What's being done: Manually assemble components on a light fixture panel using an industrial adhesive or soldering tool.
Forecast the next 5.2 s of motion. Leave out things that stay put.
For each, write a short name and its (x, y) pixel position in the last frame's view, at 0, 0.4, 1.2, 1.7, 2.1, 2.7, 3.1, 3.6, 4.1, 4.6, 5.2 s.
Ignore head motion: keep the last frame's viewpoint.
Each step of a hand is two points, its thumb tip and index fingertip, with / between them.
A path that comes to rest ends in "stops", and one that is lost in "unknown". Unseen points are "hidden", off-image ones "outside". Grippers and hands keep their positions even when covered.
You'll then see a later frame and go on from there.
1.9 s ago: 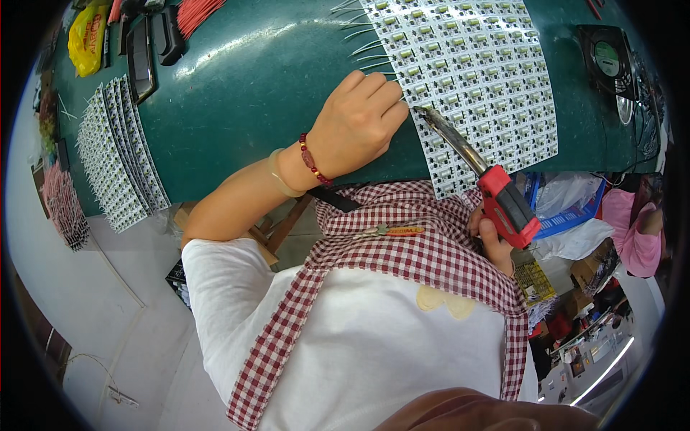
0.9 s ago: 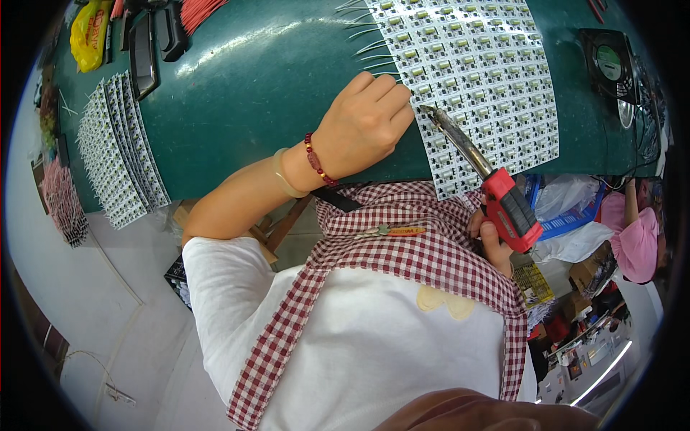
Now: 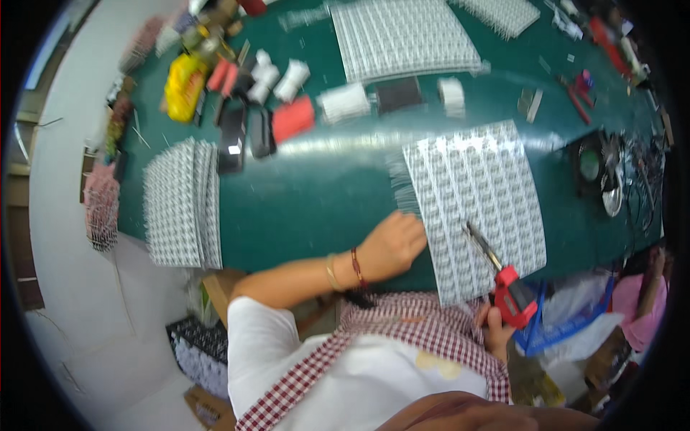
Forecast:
red soldering gun: (512, 294) (522, 281) (556, 271) (566, 280) (565, 280) (567, 279) (539, 254) (525, 257) (504, 267) (497, 266) (504, 263)
small bunch of short white wires: hidden hidden hidden hidden (442, 89) (453, 105) (488, 253) (481, 272) (469, 282) (459, 282) (458, 285)
left hand: (413, 247)/(420, 240) (409, 242)/(414, 239) (432, 145)/(433, 138) (445, 106)/(438, 102) (444, 106)/(438, 99) (448, 105)/(444, 104) (481, 250)/(481, 252) (475, 273)/(474, 273) (462, 283)/(463, 278) (452, 281)/(454, 277) (448, 283)/(450, 278)
right hand: (490, 308)/(482, 319) (506, 294)/(496, 300) (542, 285)/(536, 264) (551, 293)/(546, 270) (549, 292)/(544, 270) (552, 293)/(547, 270) (506, 271)/(519, 247) (487, 277)/(501, 258) (468, 290)/(481, 273) (458, 292)/(468, 278) (469, 285)/(470, 280)

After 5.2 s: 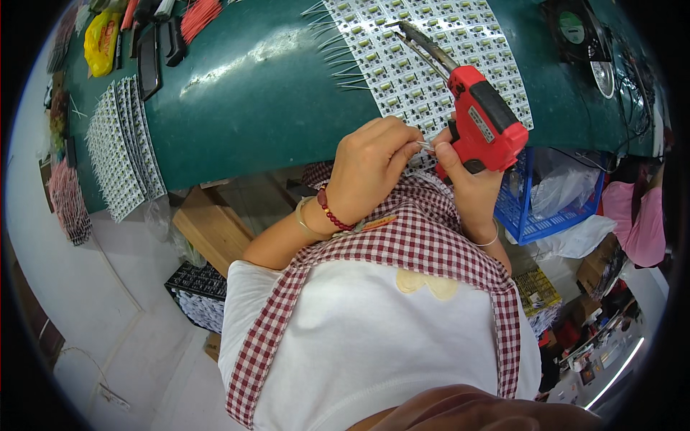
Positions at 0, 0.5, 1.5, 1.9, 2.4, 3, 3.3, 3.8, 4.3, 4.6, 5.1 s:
red soldering gun: (482, 115) (492, 154) (475, 176) (488, 177) (490, 185) (485, 189) (488, 192) (490, 191) (485, 194) (488, 196) (495, 193)
small bunch of short white wires: (425, 145) (372, 96) (377, 98) hidden hidden hidden hidden hidden hidden hidden hidden
left hand: (412, 145)/(414, 138) (355, 108)/(368, 99) (360, 110)/(371, 99) (361, 111)/(370, 99) (362, 119)/(374, 105) (362, 121)/(375, 106) (362, 122)/(376, 107) (362, 124)/(374, 110) (363, 126)/(376, 111) stops
right hand: (439, 144)/(440, 138) (466, 176)/(465, 179) (449, 193)/(455, 182) (455, 196)/(456, 192) (456, 204)/(457, 198) (455, 206)/(457, 199) (455, 208)/(457, 198) (457, 211)/(457, 201) (454, 212)/(457, 201) (455, 212)/(458, 205) (462, 210)/(460, 201)

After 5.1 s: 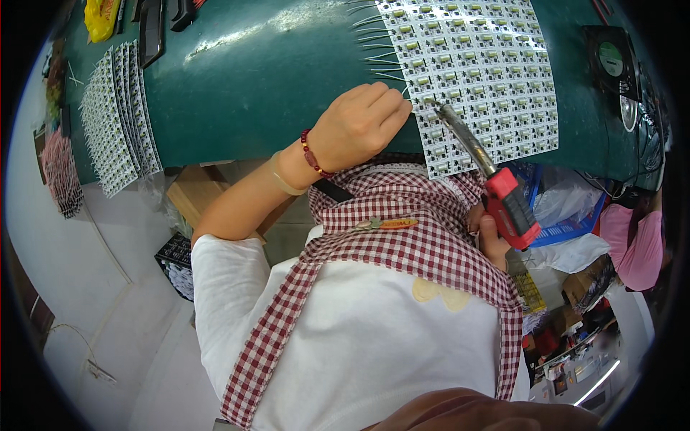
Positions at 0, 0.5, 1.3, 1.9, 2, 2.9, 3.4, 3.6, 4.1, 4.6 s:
red soldering gun: (509, 205) (514, 208) (503, 215) (505, 217) (503, 217) (494, 218) (501, 222) (500, 224) stops
left hand: (389, 122)/(407, 105) (389, 120)/(407, 106) (396, 129)/(414, 115) (395, 128)/(410, 115) (396, 128)/(411, 116) (398, 132)/(413, 120) (395, 131)/(411, 121) (397, 132)/(414, 123) (404, 136)/(415, 130) (398, 136)/(414, 130)
right hand: (474, 217)/(472, 206) (489, 223)/(484, 206) (469, 227)/(471, 218) (471, 227)/(473, 219) (471, 227)/(472, 218) (464, 229)/(467, 222) (467, 232)/(470, 225) (469, 230)/(471, 226) (466, 237)/(469, 227) (465, 238)/(469, 228)

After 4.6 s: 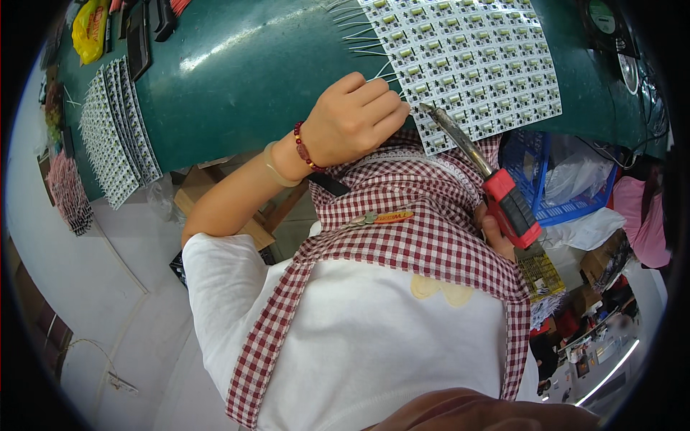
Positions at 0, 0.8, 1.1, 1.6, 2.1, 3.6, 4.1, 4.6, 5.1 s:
red soldering gun: (509, 205) (507, 206) (506, 206) (515, 207) (508, 207) (505, 219) (505, 220) (500, 220) (510, 221)
left hand: (390, 116)/(404, 107) (389, 114)/(401, 106) (391, 114)/(400, 107) (390, 110)/(405, 103) (389, 122)/(407, 117) (389, 130)/(409, 124) (390, 129)/(410, 124) (396, 134)/(406, 123) (389, 128)/(409, 124)

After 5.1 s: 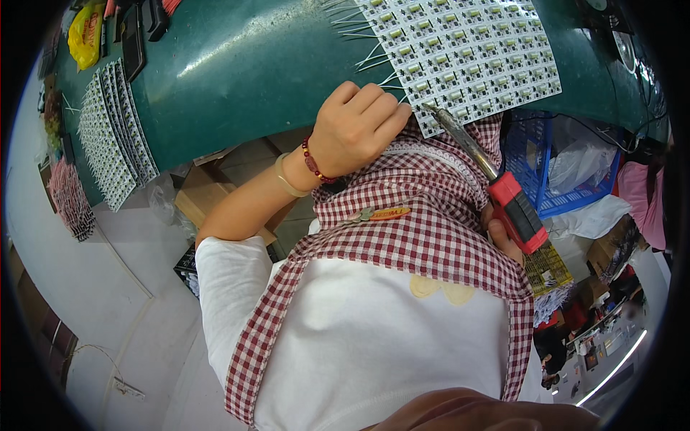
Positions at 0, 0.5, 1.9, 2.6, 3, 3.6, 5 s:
left hand: (385, 115)/(404, 109) (388, 118)/(404, 113) (393, 132)/(412, 123) (397, 130)/(413, 125) (395, 129)/(412, 125) (399, 143)/(417, 138) (404, 137)/(417, 132)
right hand: (482, 213)/(485, 208) (480, 217)/(486, 206) (480, 229)/(484, 217) (478, 227)/(486, 213) (481, 221)/(486, 214) (480, 227)/(485, 220) (486, 217)/(489, 208)

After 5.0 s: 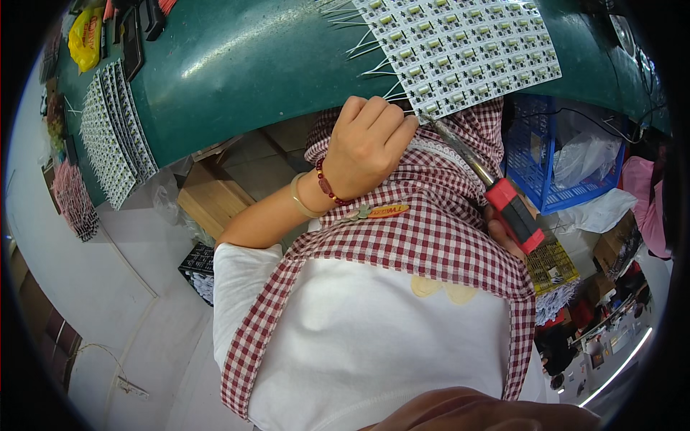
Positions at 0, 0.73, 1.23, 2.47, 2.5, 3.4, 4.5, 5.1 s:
red soldering gun: (513, 212) (536, 205) (611, 128) (595, 93) (595, 93) (599, 100) (571, 49) (531, 55)
white circuit board panel: (458, 27) (458, 27) (458, 27) outside outside (443, 6) (430, 1) (430, 1)
small bunch of short white wires: hidden hidden hidden hidden hidden outside (495, 46) (470, 67)
left hand: (401, 128)/(414, 122) (401, 126)/(414, 120) (349, 129)/(357, 118) outside outside outside (486, 40)/(485, 41) (455, 66)/(460, 64)
right hand: (490, 212)/(493, 203) (509, 221)/(505, 189) (595, 145)/(582, 107) (577, 96)/(571, 71) (577, 95)/(570, 70) (580, 101)/(575, 78) (516, 57)/(534, 36) (467, 78)/(488, 55)

